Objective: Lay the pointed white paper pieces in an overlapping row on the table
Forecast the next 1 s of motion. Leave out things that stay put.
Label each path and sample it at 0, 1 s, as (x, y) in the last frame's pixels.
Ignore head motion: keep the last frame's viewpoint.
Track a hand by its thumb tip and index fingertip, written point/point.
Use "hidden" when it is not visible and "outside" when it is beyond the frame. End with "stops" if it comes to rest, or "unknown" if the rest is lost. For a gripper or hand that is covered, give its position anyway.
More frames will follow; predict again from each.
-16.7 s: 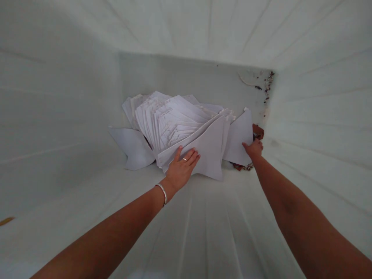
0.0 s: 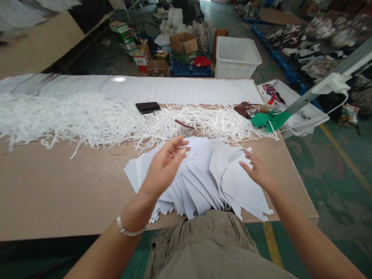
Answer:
large stack of pointed white paper pieces: (189, 178) (167, 183)
left hand: (192, 151)/(191, 140) (209, 170)/(209, 159)

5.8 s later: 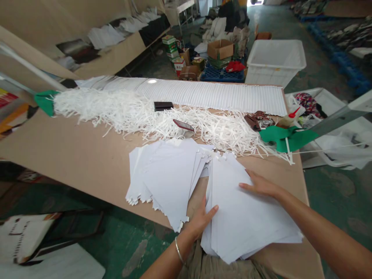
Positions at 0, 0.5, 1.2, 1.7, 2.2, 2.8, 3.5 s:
small stack of pointed white paper pieces: (241, 211) (239, 205) (242, 207) (239, 211) (247, 217) (250, 214) (244, 214)
left hand: (214, 208)/(206, 194) (214, 179)/(210, 174) (215, 203)/(208, 195) (261, 203)/(269, 190) (256, 184)/(253, 193) (254, 181)/(254, 192) (252, 188)/(251, 194)

